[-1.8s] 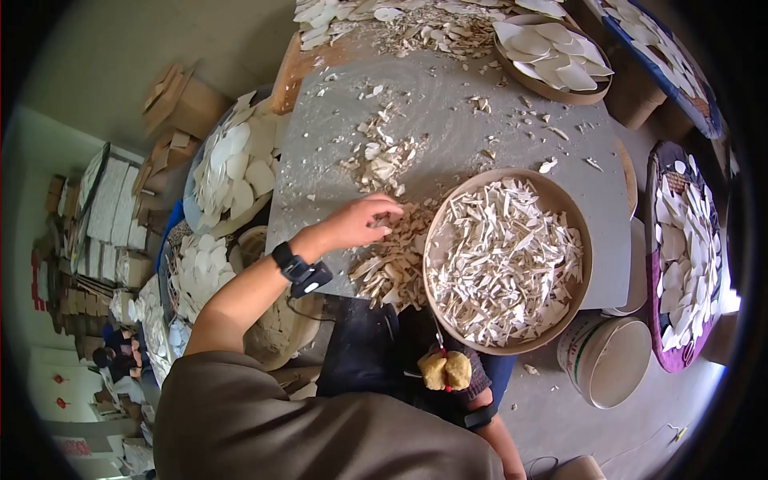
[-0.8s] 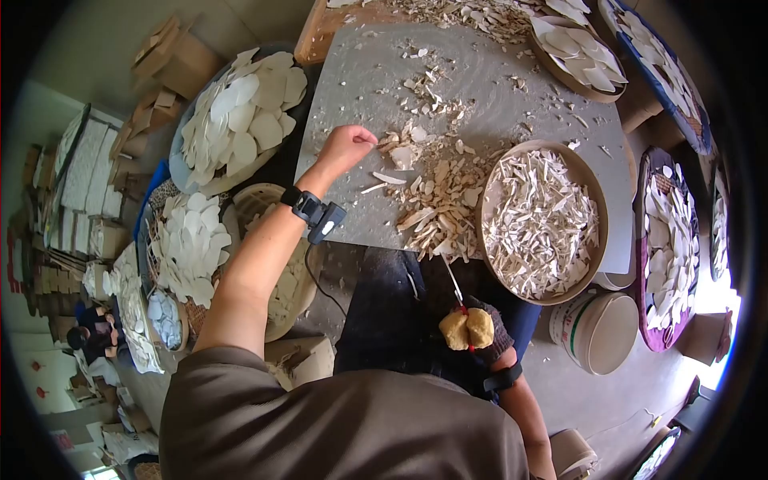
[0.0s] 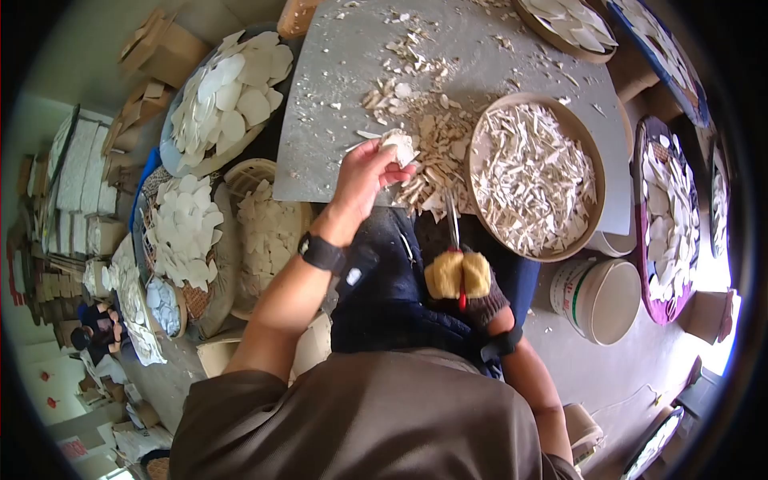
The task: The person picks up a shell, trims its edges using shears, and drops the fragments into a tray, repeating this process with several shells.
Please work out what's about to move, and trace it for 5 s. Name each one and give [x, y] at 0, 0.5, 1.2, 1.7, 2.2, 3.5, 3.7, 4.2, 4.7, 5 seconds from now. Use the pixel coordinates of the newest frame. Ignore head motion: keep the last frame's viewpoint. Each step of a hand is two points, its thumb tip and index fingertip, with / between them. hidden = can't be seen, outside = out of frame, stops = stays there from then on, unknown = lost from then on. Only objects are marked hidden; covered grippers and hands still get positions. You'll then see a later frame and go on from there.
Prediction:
shears with yellow padded handles: [457, 257] [442, 242] [448, 238] [443, 239] [439, 237] [451, 256] [453, 256] [460, 263] stops
broad white shell piece: [400, 146] [425, 185] [425, 190] [423, 183] [422, 181] hidden hidden hidden hidden hidden
left hand: [393, 148]/[402, 144] [423, 190]/[419, 169] [427, 193]/[423, 179] [421, 184]/[422, 172] [420, 183]/[420, 167] [380, 95]/[388, 89] [383, 64]/[384, 55] [415, 34]/[414, 34] [409, 19]/[410, 18] [432, 38]/[440, 37]
right hand: [455, 268]/[443, 263] [425, 265]/[424, 248] [425, 256]/[425, 243] [425, 265]/[431, 255] [425, 258]/[420, 246] [436, 280]/[437, 267] [440, 279]/[441, 265] [452, 277]/[452, 267] [458, 277]/[460, 266] [459, 276]/[457, 268]

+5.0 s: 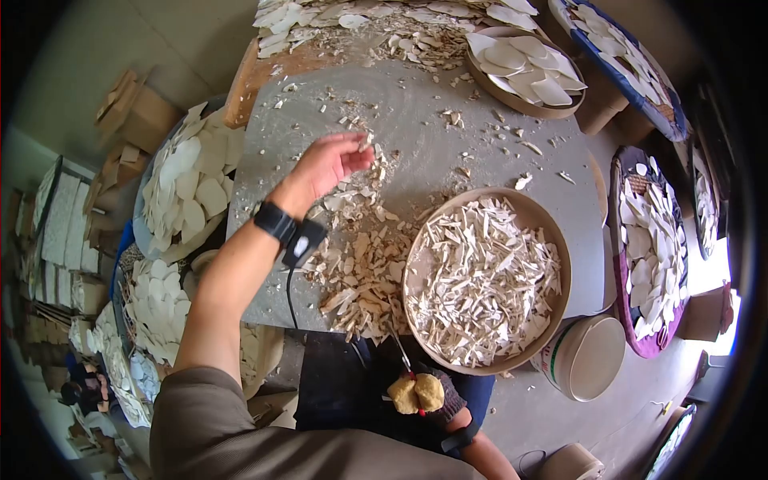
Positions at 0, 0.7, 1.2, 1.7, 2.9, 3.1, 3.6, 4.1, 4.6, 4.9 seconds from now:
left hand: [357, 144]/[369, 138] [529, 190]/[535, 189] [534, 204]/[543, 180] [513, 168]/[530, 148] [326, 111]/[325, 108] [337, 114]/[336, 115] [380, 123]/[376, 117] [315, 227]/[325, 215] [357, 187]/[356, 181] [358, 199]/[355, 195]
right hand: [406, 389]/[404, 381] [410, 404]/[411, 387] [419, 394]/[416, 376] unknown

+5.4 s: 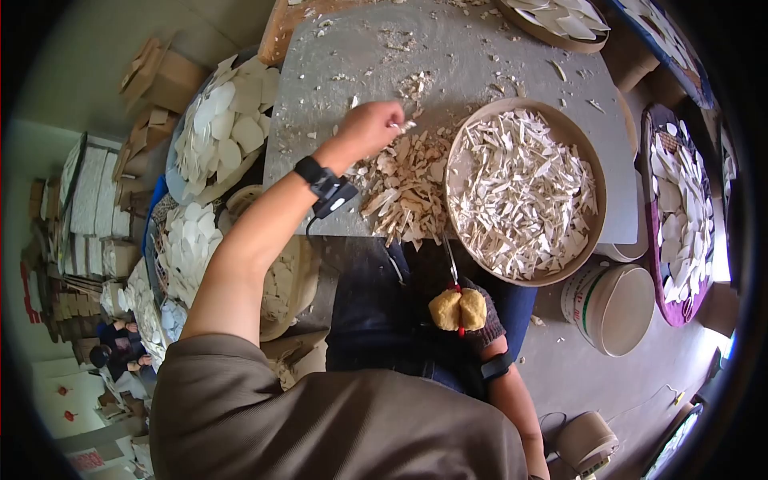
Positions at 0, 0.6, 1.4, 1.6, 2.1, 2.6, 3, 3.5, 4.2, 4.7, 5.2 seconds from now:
shears with yellow padded handles: [457, 293] [452, 291] [454, 290] [453, 289] [455, 291] [455, 290] [452, 295] [455, 291] [447, 290] [440, 288] [437, 284]
long narrow white shell piece: [348, 173] [348, 173] [348, 173] [348, 173] [348, 172] [347, 172] [374, 194] [446, 227] [430, 227] [427, 224] [422, 222]
left hand: [397, 128]/[401, 119] [348, 143]/[348, 123] [354, 108]/[346, 109] [358, 109]/[355, 110] [347, 158]/[349, 149] [339, 172]/[349, 169] [360, 195]/[367, 189] [445, 232]/[446, 227] [425, 232]/[423, 215] [420, 229]/[419, 212] [417, 228]/[418, 215]
right hand: [447, 306]/[449, 294] [446, 302]/[446, 294] [450, 298]/[447, 291] [446, 301]/[447, 289] [448, 303]/[447, 292] [447, 304]/[448, 291] [443, 311]/[444, 295] [446, 298]/[438, 291] [428, 315]/[424, 298] [419, 316]/[420, 297] [416, 314]/[417, 293]

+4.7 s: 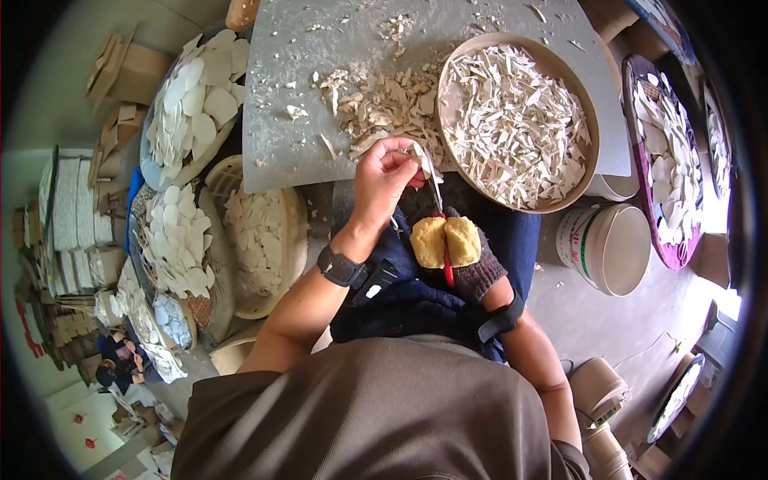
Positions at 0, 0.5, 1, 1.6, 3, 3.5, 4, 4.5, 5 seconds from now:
shears with yellow padded handles: [443, 222] [440, 219] [447, 229] [439, 247] hidden hidden hidden [462, 239] [481, 218]
long narrow white shell piece: [421, 157] [416, 156] [442, 136] hidden hidden hidden hidden hidden hidden
left hand: [416, 160]/[412, 144] [413, 159]/[412, 147] [431, 138]/[437, 133] [409, 97]/[407, 93] [235, 392]/[638, 129] [488, 130]/[475, 83] outside/[517, 8] [352, 1]/outside [406, 130]/[374, 88]
right hand: [425, 254]/[423, 235] [421, 254]/[419, 231] [439, 238]/[429, 230] [427, 273]/[424, 248] [445, 240]/[434, 246] [446, 238]/[432, 254] [455, 230]/[439, 237] [455, 241]/[446, 233] [470, 223]/[460, 212]

